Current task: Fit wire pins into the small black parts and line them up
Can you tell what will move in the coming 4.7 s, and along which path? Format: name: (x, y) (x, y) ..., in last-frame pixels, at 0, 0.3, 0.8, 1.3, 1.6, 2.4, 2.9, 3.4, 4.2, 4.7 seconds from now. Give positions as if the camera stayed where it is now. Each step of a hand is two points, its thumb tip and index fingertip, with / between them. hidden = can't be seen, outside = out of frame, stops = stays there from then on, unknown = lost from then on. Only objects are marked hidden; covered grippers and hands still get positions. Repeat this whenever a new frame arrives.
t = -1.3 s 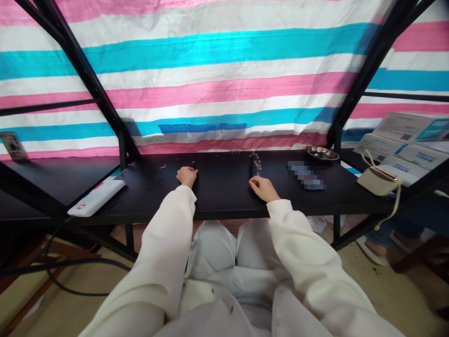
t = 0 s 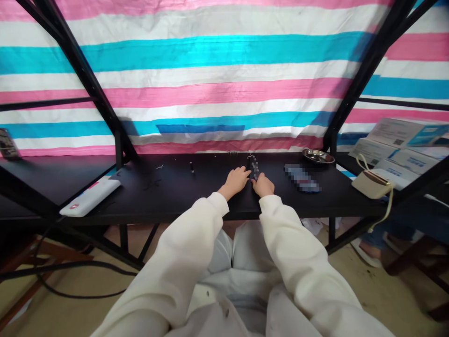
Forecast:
small black part with silver ends: hidden (245, 173) (218, 172) (218, 173) (219, 172) (220, 173) (218, 173) (204, 167) (196, 166) (197, 168)
left hand: (248, 178)/(251, 172) (242, 177)/(243, 176) (219, 173)/(216, 172) (220, 174)/(218, 172) (219, 173)/(219, 171) (224, 175)/(222, 172) (222, 173)/(219, 171) (209, 172)/(206, 173) (201, 170)/(196, 171) (228, 174)/(224, 174)
right hand: (253, 180)/(259, 178) (253, 180)/(257, 178) (240, 183)/(239, 179) (235, 177)/(234, 178) (234, 177)/(233, 178) (231, 177)/(230, 177) (226, 178)/(226, 177) (226, 182)/(225, 177) (228, 181)/(225, 177) (240, 171)/(237, 168)

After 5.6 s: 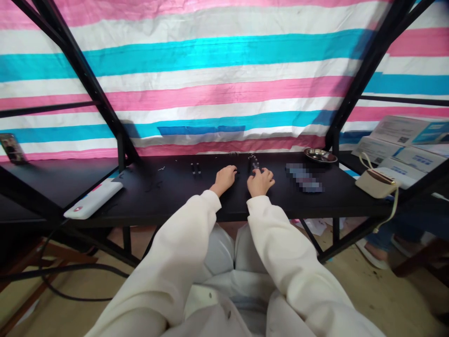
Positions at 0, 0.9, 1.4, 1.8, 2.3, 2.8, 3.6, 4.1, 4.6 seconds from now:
small black part with silver ends: (236, 172) (227, 172) (229, 172) (231, 174) (230, 174) (232, 177) (208, 168) stops
left hand: (236, 172)/(238, 170) (224, 173)/(224, 170) (227, 173)/(228, 171) (230, 173)/(230, 177) (230, 172)/(230, 182) (237, 179)/(235, 175) (211, 171)/(209, 173) (207, 171)/(204, 172) (208, 172)/(203, 172)
right hand: (254, 177)/(253, 172) (242, 173)/(239, 172) (242, 170)/(243, 171) (246, 165)/(248, 173) (236, 170)/(241, 179) (236, 170)/(237, 181) (233, 175)/(231, 182) stops

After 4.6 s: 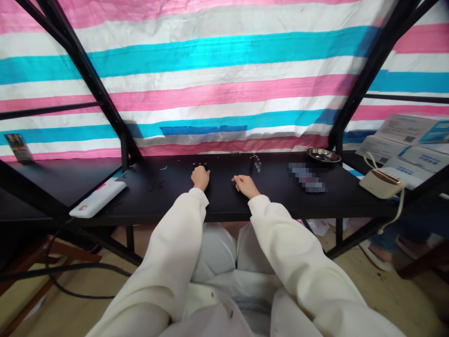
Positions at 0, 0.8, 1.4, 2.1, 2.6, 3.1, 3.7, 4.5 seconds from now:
small black part with silver ends: hidden hidden (255, 166) (246, 169) (229, 174) (226, 175) (229, 174) (231, 178)
left hand: (209, 171)/(205, 172) (220, 173)/(220, 180) (222, 175)/(221, 182) (230, 180)/(229, 172) (229, 178)/(231, 173) (226, 179)/(227, 175) (227, 174)/(226, 172) (233, 180)/(231, 179)
right hand: (234, 176)/(231, 182) (259, 163)/(262, 162) (258, 164)/(257, 162) (246, 168)/(245, 168) (233, 176)/(229, 177) (228, 179)/(227, 176) (241, 169)/(237, 167) (241, 167)/(237, 165)

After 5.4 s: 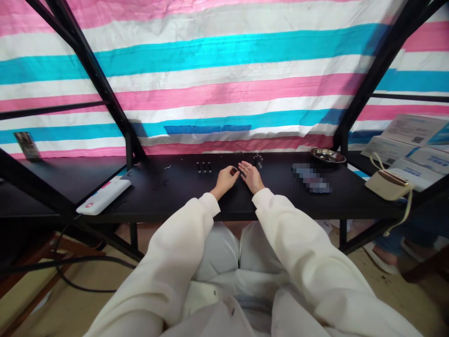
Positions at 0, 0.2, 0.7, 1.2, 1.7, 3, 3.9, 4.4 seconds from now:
small black part with silver ends: (235, 170) (220, 167) (215, 167) stops
small black part with silver ends: hidden hidden hidden hidden hidden (255, 165) (233, 170) (232, 169)
thin silver wire pin: hidden hidden hidden hidden hidden hidden (249, 161) (241, 166)
left hand: (238, 173)/(237, 172) (222, 170)/(222, 170) (218, 171)/(216, 171) (220, 173)/(215, 172) (226, 176)/(225, 181) (252, 171)/(255, 159) (231, 169)/(231, 168) (230, 171)/(229, 170)
right hand: (248, 167)/(241, 161) (249, 166)/(243, 162) (244, 170)/(241, 166) (243, 171)/(239, 169) (256, 176)/(260, 172) (253, 173)/(258, 168) (252, 162)/(251, 162) (249, 161)/(251, 166)

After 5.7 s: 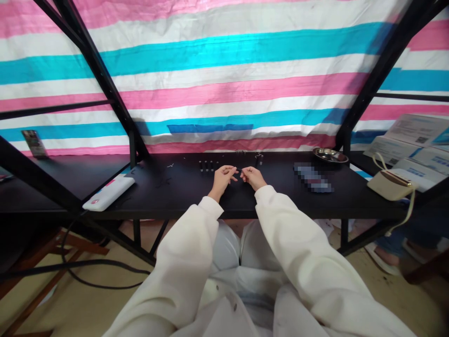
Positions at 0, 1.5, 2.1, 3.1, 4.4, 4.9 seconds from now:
small black part with silver ends: (237, 171) (223, 166) stops
small black part with silver ends: hidden hidden (258, 164) hidden (232, 170) (235, 170)
left hand: (237, 168)/(234, 169) (227, 172)/(223, 173) (234, 176)/(231, 183) (235, 176)/(235, 168) (228, 171)/(229, 169) (231, 172)/(231, 169)
right hand: (241, 168)/(244, 172) (247, 166)/(250, 167) (254, 167)/(261, 167) unknown

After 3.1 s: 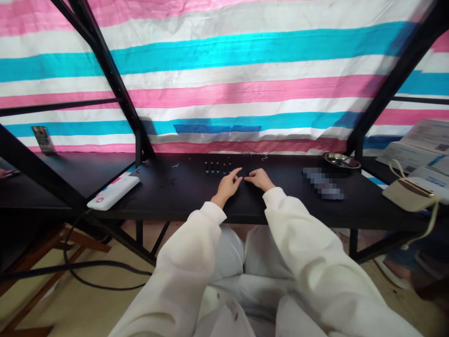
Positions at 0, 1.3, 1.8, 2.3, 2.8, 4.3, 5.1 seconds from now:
left hand: (242, 179)/(242, 170) (235, 173)/(235, 170) (238, 174)/(238, 171) (241, 177)/(240, 175) (242, 177)/(241, 176) (234, 175)/(236, 178) (240, 187)/(245, 184)

